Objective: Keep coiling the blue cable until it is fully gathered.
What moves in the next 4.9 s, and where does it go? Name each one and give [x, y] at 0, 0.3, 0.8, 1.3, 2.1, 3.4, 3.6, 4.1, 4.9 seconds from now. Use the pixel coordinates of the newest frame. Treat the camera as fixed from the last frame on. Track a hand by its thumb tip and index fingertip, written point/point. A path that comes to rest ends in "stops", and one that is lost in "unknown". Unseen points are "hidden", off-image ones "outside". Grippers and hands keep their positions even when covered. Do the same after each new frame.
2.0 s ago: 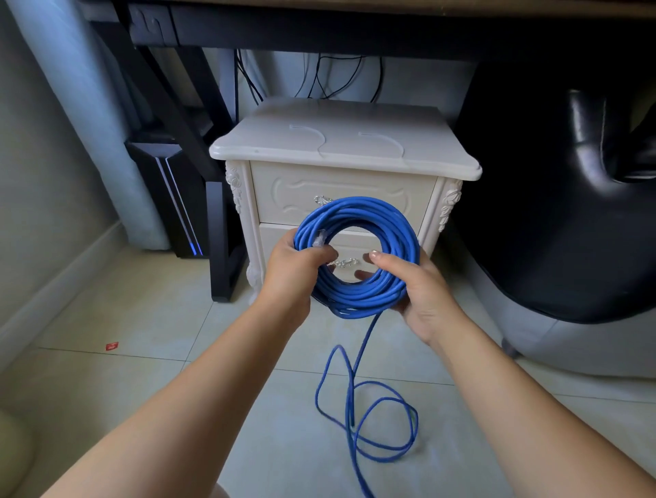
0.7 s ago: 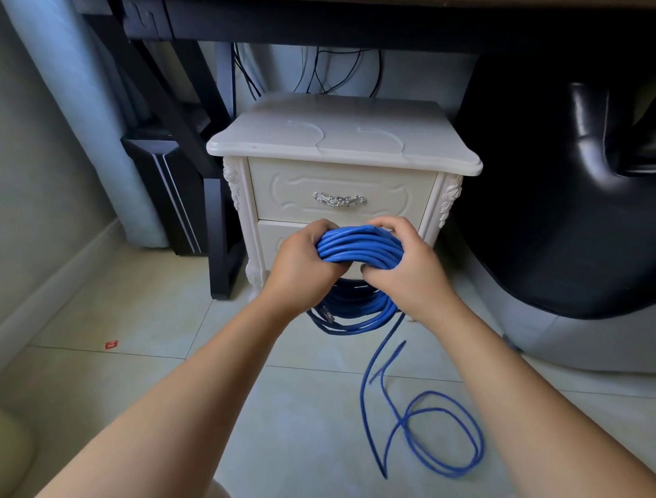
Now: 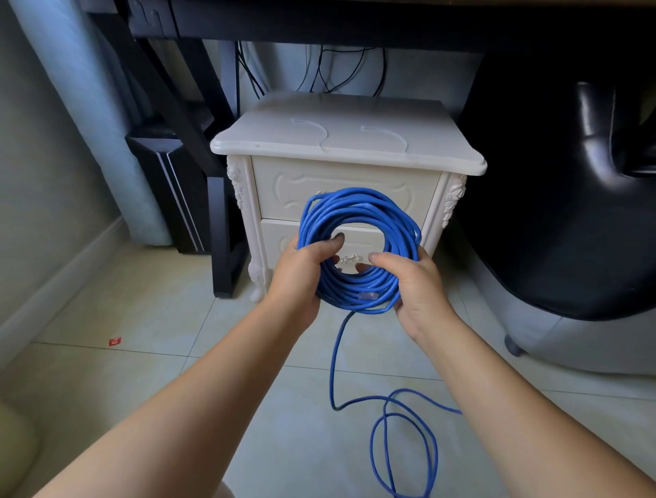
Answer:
blue network cable: [360, 251] [369, 249] [362, 284] [363, 264] [368, 243] [354, 258] [355, 255] [366, 272] [348, 254]
left hand: [341, 241]/[334, 233] [359, 242]/[339, 207] [349, 275]/[357, 252] [341, 262]/[342, 236] [358, 254]/[345, 241] [331, 249]/[326, 232] [332, 252]/[321, 239] [354, 263]/[349, 211] [332, 240]/[323, 225]
right hand: [368, 260]/[377, 245] [383, 258]/[394, 234] [370, 276]/[363, 236] [368, 249]/[376, 227] [383, 266]/[391, 231] [363, 260]/[374, 237] [365, 257]/[379, 235] [378, 270]/[378, 230] [361, 261]/[370, 234]

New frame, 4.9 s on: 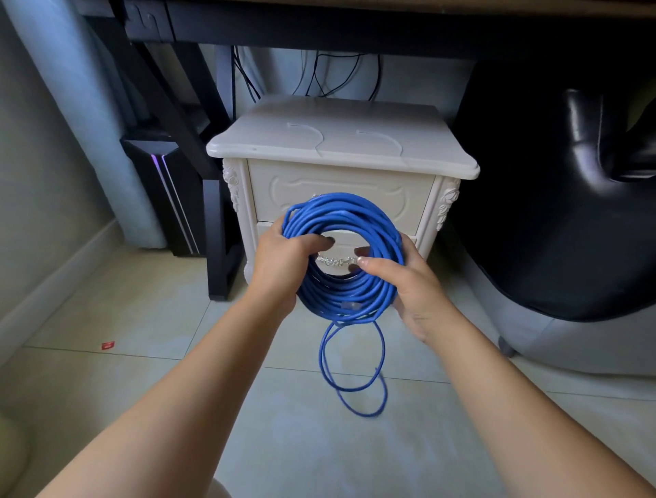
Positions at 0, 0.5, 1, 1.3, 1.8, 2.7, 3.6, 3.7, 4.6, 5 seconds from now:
blue network cable: [343, 257] [358, 250] [357, 283] [356, 280] [345, 245] [355, 285] [351, 264] [354, 262] [411, 237] [380, 268]
left hand: [328, 243]/[319, 228] [341, 246]/[330, 237] [341, 280]/[347, 240] [338, 272]/[340, 248] [329, 253]/[323, 244] [342, 275]/[349, 248] [332, 252]/[322, 239] [338, 249]/[329, 241] [301, 269]/[305, 259] [326, 249]/[335, 237]
right hand: [357, 264]/[365, 237] [375, 268]/[383, 247] [368, 281]/[357, 237] [359, 269]/[362, 226] [351, 262]/[366, 242] [369, 280]/[357, 241] [360, 266]/[374, 240] [368, 266]/[379, 243] [426, 251]/[436, 250] [402, 269]/[402, 245]

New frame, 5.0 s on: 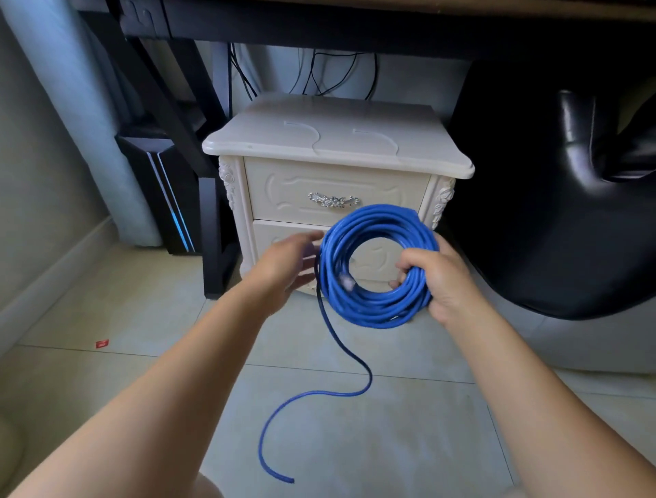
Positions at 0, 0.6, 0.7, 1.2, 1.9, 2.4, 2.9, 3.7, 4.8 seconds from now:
blue network cable: [375, 266] [362, 293] [361, 283] [354, 253] [353, 277] [347, 250] [364, 249] [355, 290] [361, 257]
left hand: [322, 246]/[331, 235] [352, 264]/[349, 252] [347, 256]/[342, 246] [336, 245]/[328, 238] [337, 266]/[341, 242] [330, 242]/[320, 228] [352, 252]/[340, 242] [344, 278]/[349, 258] [344, 254]/[341, 247]
right hand: [397, 267]/[397, 243] [363, 273]/[369, 236] [360, 263]/[371, 237] [366, 265]/[379, 246] [363, 277]/[361, 234] [352, 254]/[384, 218] [372, 260]/[385, 238] [361, 283]/[358, 232] [378, 266]/[386, 243]

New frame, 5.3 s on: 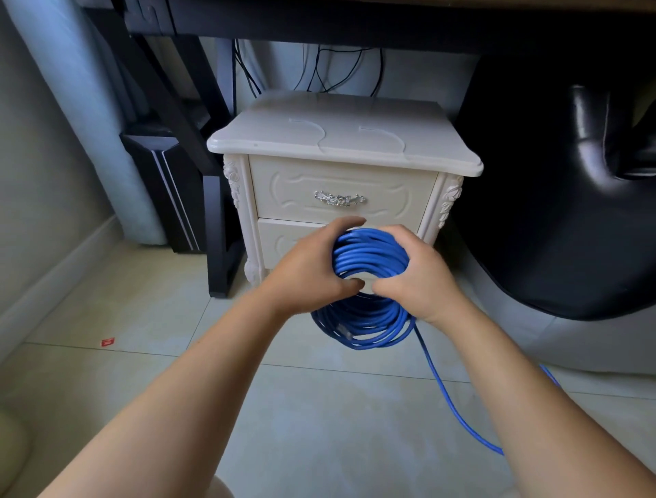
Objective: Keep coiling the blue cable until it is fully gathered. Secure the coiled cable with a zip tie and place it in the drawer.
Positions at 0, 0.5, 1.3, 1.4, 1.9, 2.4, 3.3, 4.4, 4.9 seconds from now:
blue network cable: [364, 287] [365, 283] [363, 260] [366, 266] [357, 292] [360, 260] [397, 235] [354, 265] [327, 236]
left hand: [359, 281]/[364, 220] [342, 260]/[356, 212] [348, 251]/[332, 233] [352, 252]/[333, 215] [348, 282]/[365, 240] [342, 252]/[342, 222] [402, 303]/[390, 262] [353, 263]/[346, 239] [313, 236]/[307, 225]
right hand: [373, 284]/[365, 239] [363, 273]/[372, 240] [386, 271]/[389, 246] [385, 270]/[387, 238] [365, 282]/[362, 234] [368, 241]/[388, 213] [410, 253]/[423, 234] [354, 247]/[333, 224] [403, 137]/[393, 133]

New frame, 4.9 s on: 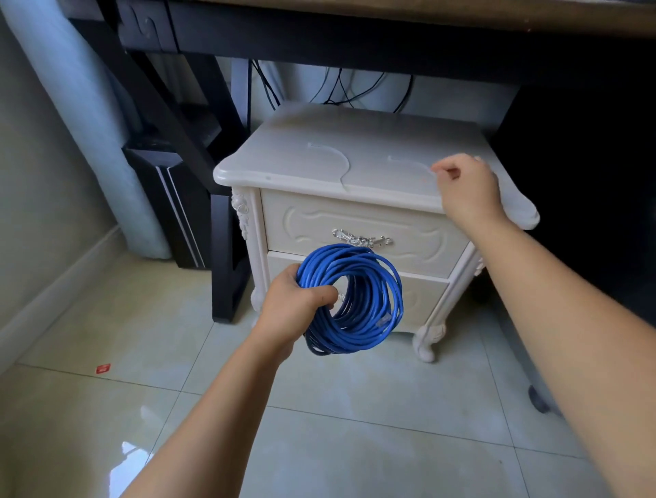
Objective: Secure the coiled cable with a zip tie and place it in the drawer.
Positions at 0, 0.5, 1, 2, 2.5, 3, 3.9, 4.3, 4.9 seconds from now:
blue network cable: [348, 299] [348, 294] [343, 298] [361, 334] [375, 347] [378, 349] [376, 341] [372, 340] [375, 350]
white zip tie: [418, 164] [432, 169] [420, 205] [377, 333] [396, 333] [394, 330] [398, 320] [399, 332] [394, 328]
left hand: [331, 300]/[324, 283] [329, 294]/[321, 281] [323, 299]/[316, 284] [356, 337]/[347, 309] [366, 355]/[360, 312] [366, 358]/[362, 319] [374, 345]/[354, 308] [373, 353]/[344, 295] [379, 361]/[361, 276]
right hand: [444, 179]/[432, 171] [442, 183]/[437, 188] [430, 177]/[422, 181] [407, 304]/[389, 307] [413, 318]/[401, 334] [399, 331]/[387, 354] [390, 325]/[376, 322] [393, 334]/[381, 316] [385, 326]/[378, 326]

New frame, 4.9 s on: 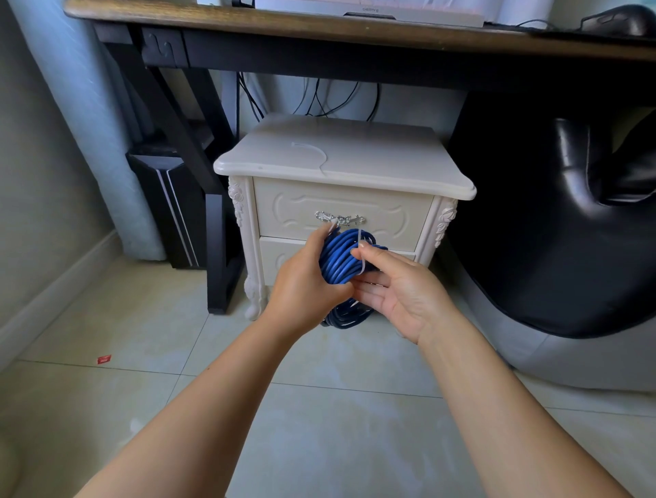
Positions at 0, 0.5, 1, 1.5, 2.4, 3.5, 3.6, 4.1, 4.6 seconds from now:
blue network cable: [350, 275] [355, 278] [354, 278] [354, 281] [355, 308] [363, 262] [366, 273] [349, 299] [280, 245]
white zip tie: [361, 252] [360, 252] [358, 251] [358, 253] [364, 272] [323, 251] [326, 292] [347, 334] [312, 265]
left hand: [352, 282]/[336, 222] [359, 286]/[352, 226] [360, 285]/[356, 229] [364, 274]/[360, 235] [370, 291]/[369, 256] [329, 242]/[312, 214] [316, 238]/[297, 205] [340, 292]/[342, 251] [264, 243]/[256, 234]
right hand: [354, 252]/[350, 254] [356, 263]/[354, 259] [356, 260]/[353, 259] [371, 244]/[365, 239] [363, 249]/[355, 251] [378, 273]/[383, 257] [382, 275]/[388, 247] [351, 286]/[340, 238] [346, 188]/[337, 184]

